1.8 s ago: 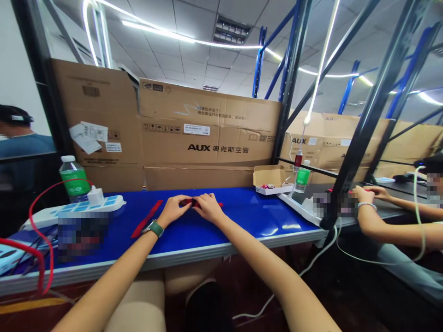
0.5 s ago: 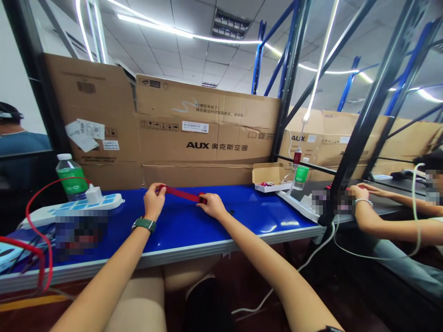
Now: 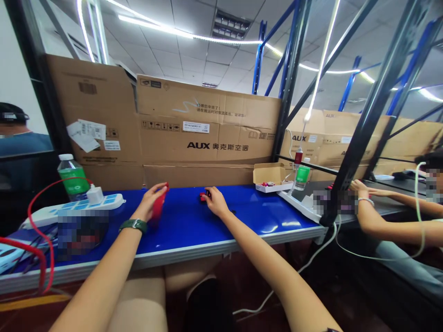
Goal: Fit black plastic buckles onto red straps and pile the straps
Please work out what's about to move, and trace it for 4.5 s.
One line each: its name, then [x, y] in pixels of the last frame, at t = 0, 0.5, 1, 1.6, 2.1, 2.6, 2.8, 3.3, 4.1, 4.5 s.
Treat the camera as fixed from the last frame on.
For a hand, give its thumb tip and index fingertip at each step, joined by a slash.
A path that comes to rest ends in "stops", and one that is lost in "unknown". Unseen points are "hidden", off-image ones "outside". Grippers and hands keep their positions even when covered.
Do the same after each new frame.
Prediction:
red strap: [159, 203] [178, 211] [168, 216] [163, 215] [158, 215] [153, 214] stops
red strap: [203, 197] [203, 197] [203, 197] [203, 197] [203, 197] [203, 197] [202, 198] [197, 201] [195, 201] [192, 201]
left hand: [166, 188]/[167, 185] [177, 206]/[175, 203] [175, 207]/[170, 206] [163, 206]/[166, 203] [162, 208]/[169, 202] [183, 207]/[191, 209] [184, 207]/[192, 208] [186, 206]/[198, 200] [190, 204]/[196, 201] [192, 206]/[196, 200]
right hand: [204, 196]/[204, 190] [207, 195]/[206, 188] [207, 195]/[206, 189] [207, 194]/[207, 189] [222, 199]/[222, 194] [204, 205]/[209, 198] [204, 204]/[208, 199] [203, 204]/[205, 199] [200, 204]/[196, 199] [197, 204]/[196, 202]

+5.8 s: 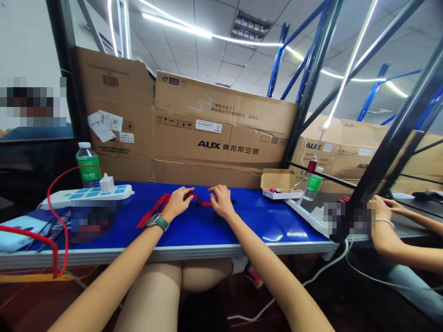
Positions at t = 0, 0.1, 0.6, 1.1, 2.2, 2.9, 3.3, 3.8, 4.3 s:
red strap: [199, 201] [195, 196] [197, 197] [186, 187] [181, 218] [175, 212] [169, 206] stops
black plastic buckle: [196, 197] [197, 197] [201, 198] [208, 195] [219, 198] hidden hidden hidden hidden
right hand: [214, 197]/[209, 190] [201, 202]/[201, 193] [200, 203]/[201, 198] [206, 199]/[207, 193] [218, 202]/[220, 195] [222, 189]/[222, 187] [214, 191]/[215, 192] [213, 192]/[213, 194] [209, 198]/[211, 199]

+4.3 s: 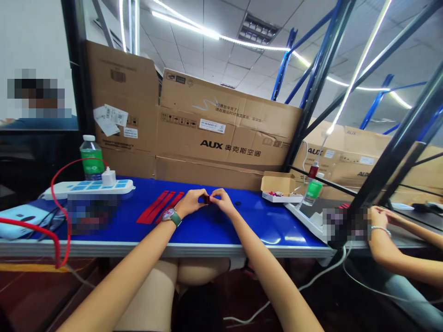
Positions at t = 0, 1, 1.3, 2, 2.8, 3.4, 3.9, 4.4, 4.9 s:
red strap: [207, 198] [208, 194] [209, 191] [203, 194] [206, 197] [199, 187] [184, 194] [183, 216] [181, 217]
black plastic buckle: hidden hidden hidden [197, 184] [207, 198] [213, 193] [225, 192] [224, 193] [225, 198]
left hand: [208, 203]/[209, 200] [211, 201]/[210, 193] [210, 197]/[208, 188] [202, 190]/[200, 183] [204, 194]/[205, 196] [191, 180]/[190, 190] [179, 175]/[181, 179] [197, 195]/[193, 187] [192, 203]/[192, 196]
right hand: [209, 197]/[211, 198] [211, 194]/[211, 197] [216, 191]/[216, 195] [218, 193]/[217, 189] [202, 200]/[203, 197] [207, 197]/[209, 191] [222, 194]/[223, 189] [221, 196]/[222, 192] [224, 202]/[224, 198]

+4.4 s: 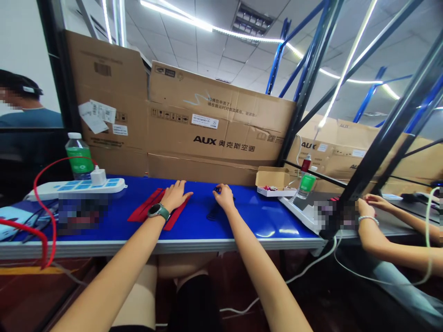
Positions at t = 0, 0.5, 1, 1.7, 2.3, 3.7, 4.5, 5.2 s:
red strap: [176, 213] [175, 214] [172, 210] [167, 204] hidden [189, 193] [206, 199] [204, 205]
left hand: [191, 192]/[187, 184] [186, 200]/[186, 193] [186, 194]/[188, 187] [219, 207]/[216, 193] [185, 194]/[183, 188] [188, 194]/[190, 191] [196, 202]/[202, 203] [198, 196]/[205, 192]
right hand: [215, 192]/[217, 188] [218, 198]/[219, 194] [211, 195]/[214, 192] [219, 192]/[219, 189] [197, 200]/[198, 193] [196, 205]/[194, 198] [229, 193]/[226, 191] [211, 193]/[213, 194]

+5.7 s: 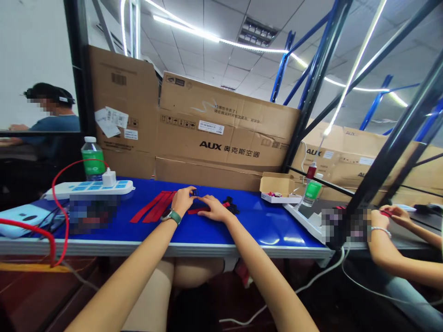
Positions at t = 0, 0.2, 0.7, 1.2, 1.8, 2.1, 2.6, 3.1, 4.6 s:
red strap: [194, 212] [195, 209] [207, 193] [206, 196] [208, 197] [208, 207] [199, 204] [200, 203] [200, 194]
black plastic buckle: [193, 192] [190, 195] [194, 190] [201, 193] [205, 196] [204, 198] [206, 195] stops
left hand: [196, 197]/[197, 190] [193, 196]/[192, 195] [195, 192]/[197, 191] [203, 195]/[203, 194] [204, 196]/[208, 198] [205, 197]/[209, 199] [205, 194]/[208, 193] stops
right hand: [200, 211]/[198, 200] [200, 211]/[198, 210] [211, 194]/[207, 193] [208, 197]/[208, 199] [209, 193]/[206, 197] [216, 189]/[212, 187] [212, 195]/[205, 195] [211, 198]/[206, 200] [207, 195]/[211, 199]

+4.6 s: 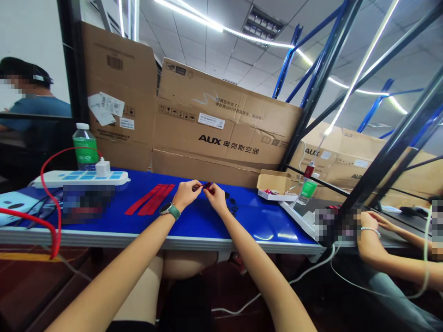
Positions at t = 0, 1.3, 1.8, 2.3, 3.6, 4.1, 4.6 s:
red strap: [198, 188] [193, 195] [203, 201] [204, 197] [201, 195] stops
black plastic buckle: [206, 186] [203, 198] [189, 197] [174, 195] stops
black plastic buckle: hidden hidden hidden [223, 193] [220, 182] [214, 200] [215, 198]
left hand: [202, 188]/[203, 188] [183, 185]/[188, 177] [204, 202]/[204, 203] [199, 199]/[202, 199] [205, 201]/[205, 196] [205, 200]/[205, 199] [205, 198]/[207, 200]
right hand: [205, 189]/[209, 193] [202, 196]/[199, 198] [225, 197]/[224, 194] [225, 195]/[221, 191] [223, 184]/[222, 183] [214, 200]/[215, 200] [217, 197]/[213, 198]

